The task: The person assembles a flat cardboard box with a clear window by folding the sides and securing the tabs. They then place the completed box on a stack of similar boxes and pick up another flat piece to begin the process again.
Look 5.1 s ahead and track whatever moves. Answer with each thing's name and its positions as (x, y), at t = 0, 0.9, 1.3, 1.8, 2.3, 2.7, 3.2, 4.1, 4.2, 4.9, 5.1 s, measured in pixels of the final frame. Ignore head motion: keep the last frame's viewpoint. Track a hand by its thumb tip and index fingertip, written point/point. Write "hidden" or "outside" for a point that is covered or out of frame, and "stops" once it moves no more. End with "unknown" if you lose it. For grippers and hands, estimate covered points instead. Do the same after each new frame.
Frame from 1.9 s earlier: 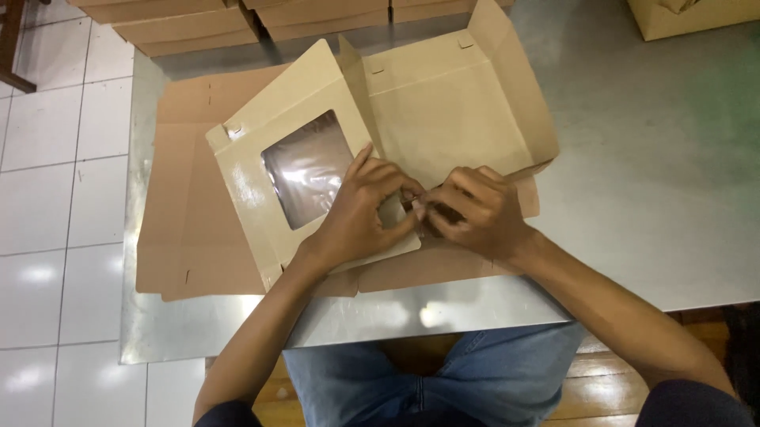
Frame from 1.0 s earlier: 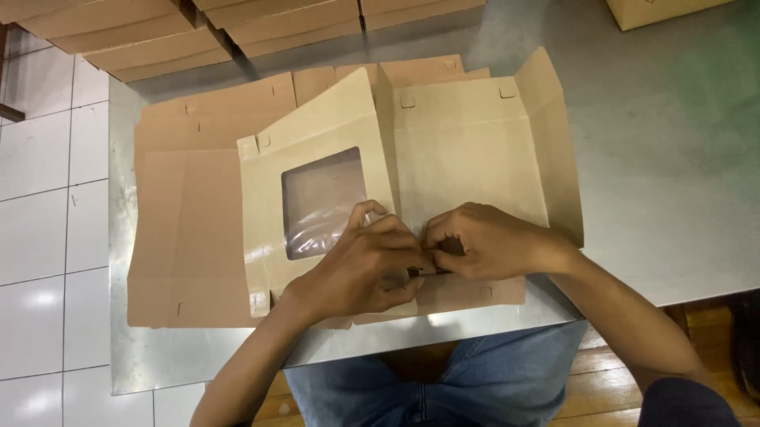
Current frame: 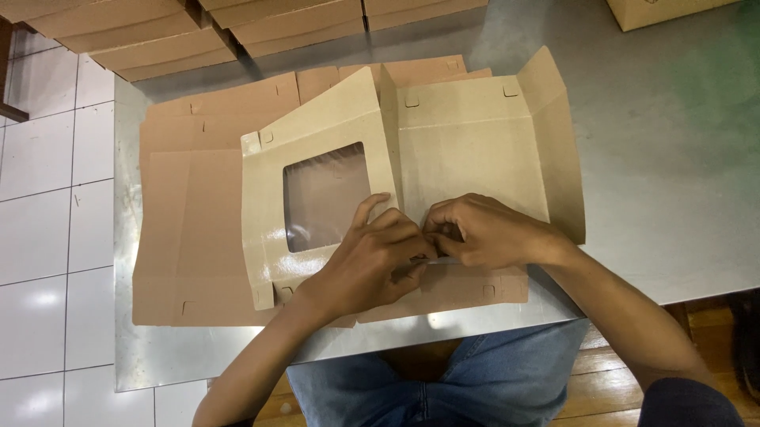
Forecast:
cardboard box with clear window: (412, 181) (411, 180) (400, 179) (397, 180) (437, 207) (469, 212) (463, 192) (446, 146) (452, 143) (457, 129) (461, 127)
left hand: (422, 267)/(428, 260) (427, 261)/(426, 257) (400, 260)/(416, 252) (386, 257)/(401, 253) (368, 243)/(371, 249) (370, 204)/(375, 180) (294, 152)/(305, 151) (307, 235)/(330, 210) (321, 233)/(328, 219) (359, 185)/(364, 185) (359, 190)/(372, 188)
right hand: (438, 241)/(433, 255) (441, 235)/(422, 236) (504, 137)/(494, 133) (511, 164)/(505, 145) (489, 334)/(499, 328) (410, 350)/(414, 346) (324, 183)/(352, 211) (404, 214)/(397, 190) (410, 209)/(404, 189) (388, 244)/(382, 234) (398, 216)/(390, 217)

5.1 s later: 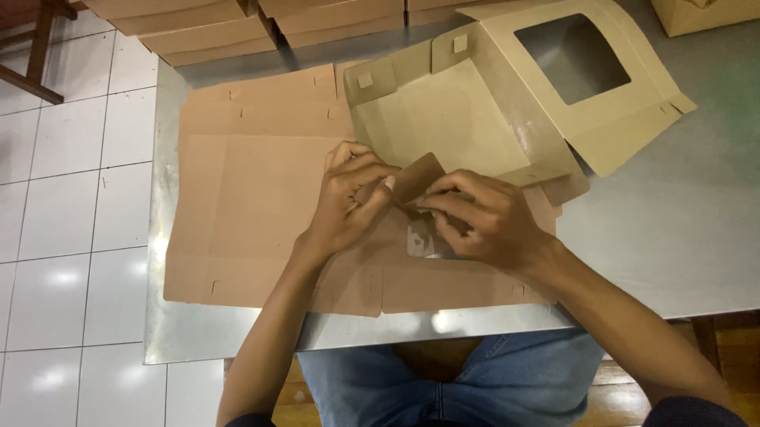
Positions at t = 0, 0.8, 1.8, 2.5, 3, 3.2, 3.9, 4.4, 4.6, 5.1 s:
cardboard box with clear window: (505, 119) (509, 104) (509, 119) (501, 127) (483, 135) (482, 138) (488, 130) (492, 129) (492, 128) (469, 122)
left hand: (395, 177)/(408, 176) (420, 194)/(425, 191) (426, 204)/(431, 196) (409, 218)/(410, 220) (393, 250)/(391, 251) (391, 251)/(390, 252) (398, 230)/(398, 230) (407, 217)/(420, 203) (406, 229)/(419, 205) (321, 192)/(340, 174)
right hand: (432, 205)/(425, 205) (427, 203)/(432, 220) (427, 200)/(434, 217) (425, 229)/(427, 213) (407, 265)/(408, 253) (405, 271)/(405, 252) (413, 249)/(416, 240) (413, 232)/(421, 225) (411, 233)/(422, 225) (478, 192)/(461, 191)

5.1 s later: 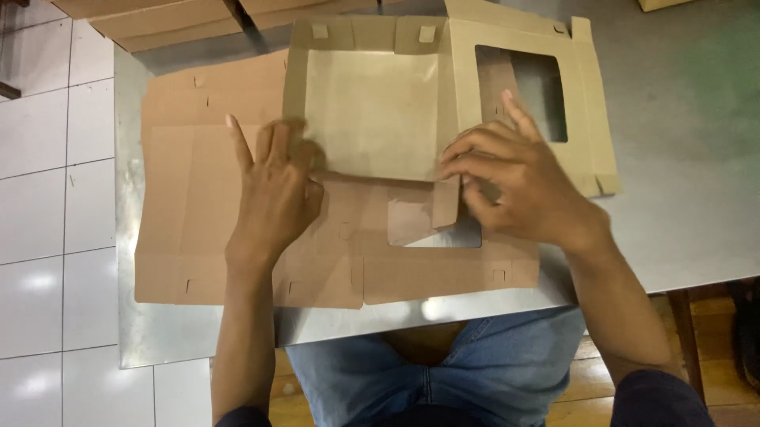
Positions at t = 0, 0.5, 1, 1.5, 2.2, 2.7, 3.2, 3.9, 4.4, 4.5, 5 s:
cardboard box with clear window: (445, 109) (451, 116) (452, 105) (453, 104) (447, 119) (441, 122) (455, 122) (457, 125) (463, 135) (463, 135) (456, 138)
left hand: (297, 188)/(317, 169) (398, 187)/(409, 195) (395, 192)/(405, 196) (405, 198)/(410, 198) (413, 198)/(422, 201) (421, 202)/(428, 205) (422, 201)/(427, 206) (422, 197)/(425, 205) (429, 206)/(432, 211) (430, 209)/(430, 212) (429, 208)/(421, 220)
right hand: (457, 181)/(440, 181) (462, 214)/(457, 208) (478, 184)/(471, 173) (470, 141)/(473, 136) (453, 179)/(446, 176) (437, 188)/(430, 184) (456, 185)/(442, 179) (446, 191)/(430, 181) (448, 207)/(432, 202) (446, 209)/(432, 205) (441, 204)/(439, 204)

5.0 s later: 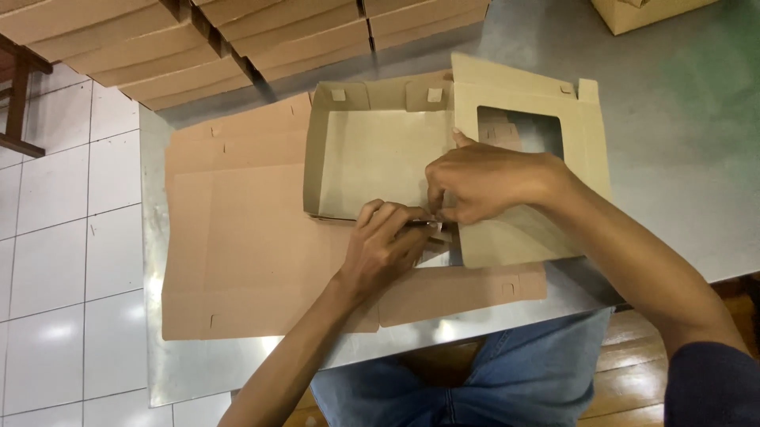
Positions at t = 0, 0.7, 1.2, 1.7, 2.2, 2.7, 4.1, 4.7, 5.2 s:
cardboard box with clear window: (451, 160) (446, 154) (447, 156) (451, 155) (453, 164) (456, 165) (464, 194) (439, 202) (426, 191)
left hand: (433, 226)/(426, 237) (439, 237)/(431, 228) (438, 232)/(441, 220) (437, 223)/(442, 219) (443, 231)/(450, 230) (446, 238)/(448, 240) (384, 220)/(364, 240) (327, 162)/(305, 150) (327, 171)/(304, 134)
right hand: (443, 221)/(442, 221) (446, 207)/(453, 217) (446, 200)/(457, 204) (446, 208)/(445, 209) (446, 218)/(450, 222) (449, 222)/(453, 227) (476, 185)/(441, 148) (460, 137)/(445, 99) (497, 90)/(504, 73)

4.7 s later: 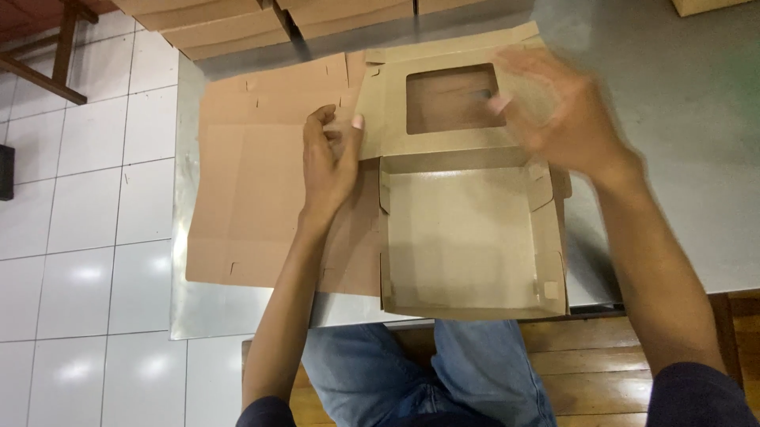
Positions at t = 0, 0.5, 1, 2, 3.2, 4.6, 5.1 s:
cardboard box with clear window: (465, 178) (454, 166) (453, 154) (456, 155) (461, 135) (424, 126) (421, 128)
left hand: (359, 125)/(338, 112) (358, 134)/(339, 95) (359, 128)/(346, 90) (356, 134)/(348, 101) (573, 33)/(563, 35) (513, 137)/(508, 128) (509, 141)/(500, 127)
right hand: (497, 109)/(487, 69) (542, 67)/(553, 49) (569, 46)/(561, 52) (591, 54)/(550, 45) (576, 63)/(577, 53) (555, 123)/(568, 115) (547, 122)/(548, 116)

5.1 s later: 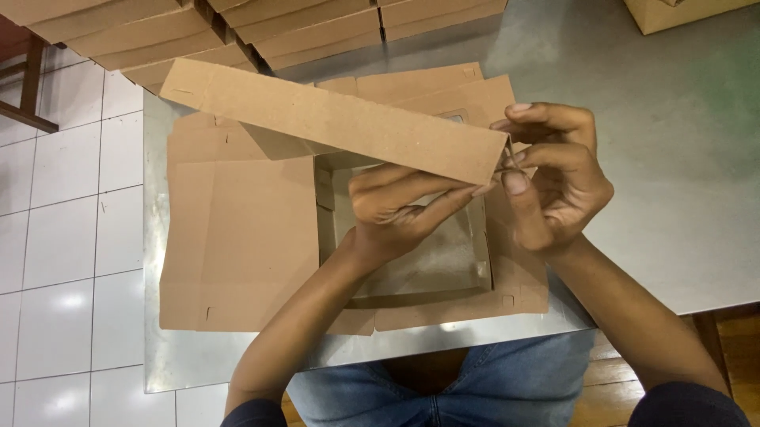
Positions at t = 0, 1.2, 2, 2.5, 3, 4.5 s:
cardboard box with clear window: (386, 178) (373, 198) (375, 200) (376, 202) (400, 205) (499, 108)
left hand: (478, 188)/(466, 176) (473, 180)/(456, 173) (471, 178)/(460, 164) (467, 189)/(466, 196) (507, 215)/(479, 156) (405, 119)/(415, 113)
right hand: (513, 170)/(515, 162) (503, 166)/(516, 159) (496, 170)/(500, 163) (494, 175)/(501, 169) (506, 154)/(533, 128) (613, 48)/(650, 8)

